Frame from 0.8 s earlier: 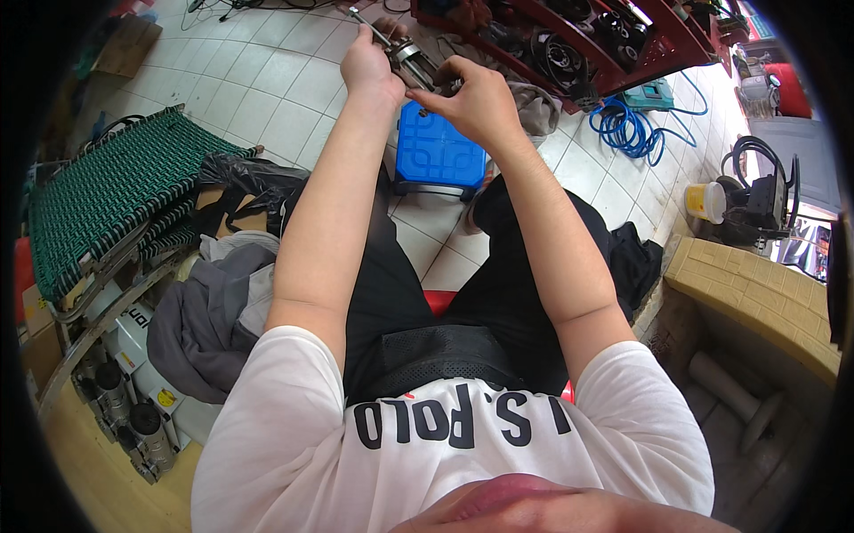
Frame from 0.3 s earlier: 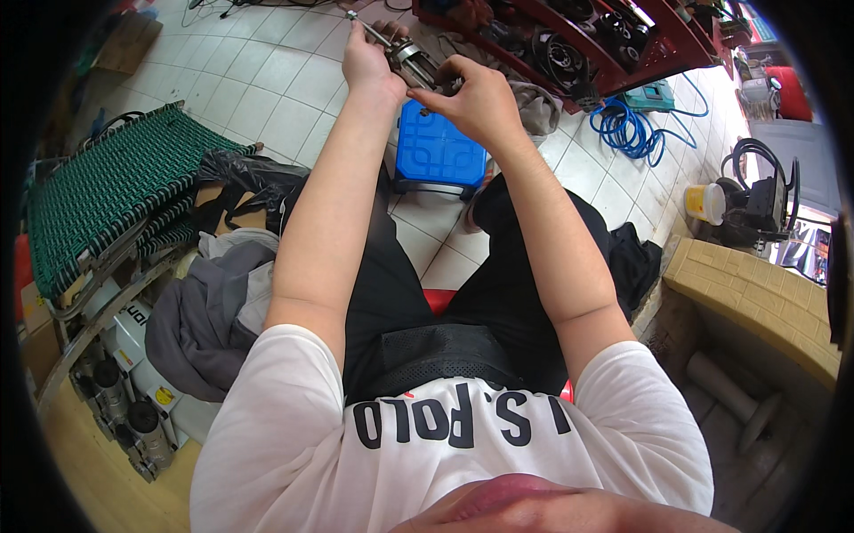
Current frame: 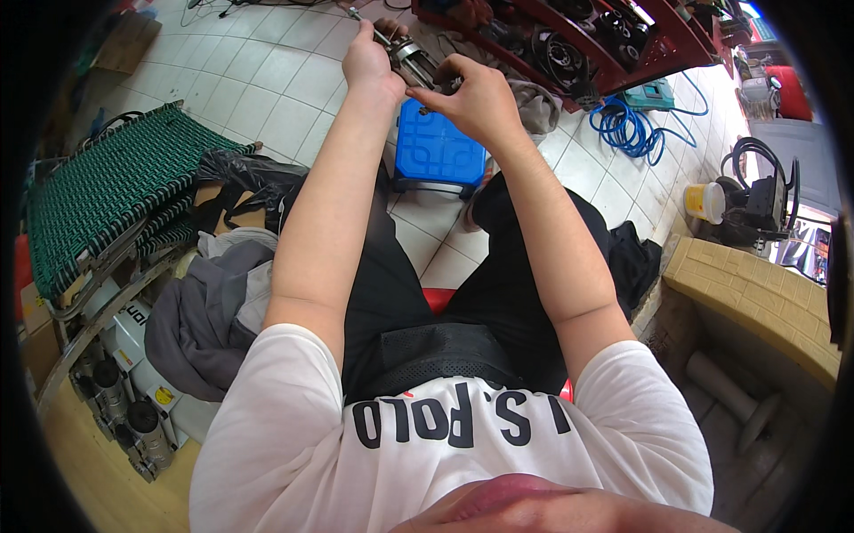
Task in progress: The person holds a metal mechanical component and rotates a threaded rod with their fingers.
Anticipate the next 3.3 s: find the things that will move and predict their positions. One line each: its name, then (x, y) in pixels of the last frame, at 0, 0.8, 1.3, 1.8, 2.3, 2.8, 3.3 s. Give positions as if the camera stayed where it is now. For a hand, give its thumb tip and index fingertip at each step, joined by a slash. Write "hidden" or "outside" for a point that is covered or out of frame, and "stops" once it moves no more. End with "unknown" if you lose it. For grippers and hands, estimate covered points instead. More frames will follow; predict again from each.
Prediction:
metal puller with threaded rod: (411, 61) (409, 61) (411, 60) (412, 61) (411, 62) (423, 60) (513, 60)
right hand: (412, 98)/(441, 84) (413, 97)/(441, 83) (414, 97)/(442, 83) (412, 98)/(440, 83) (413, 98)/(441, 85) (429, 70)/(444, 79) (522, 46)/(506, 58)

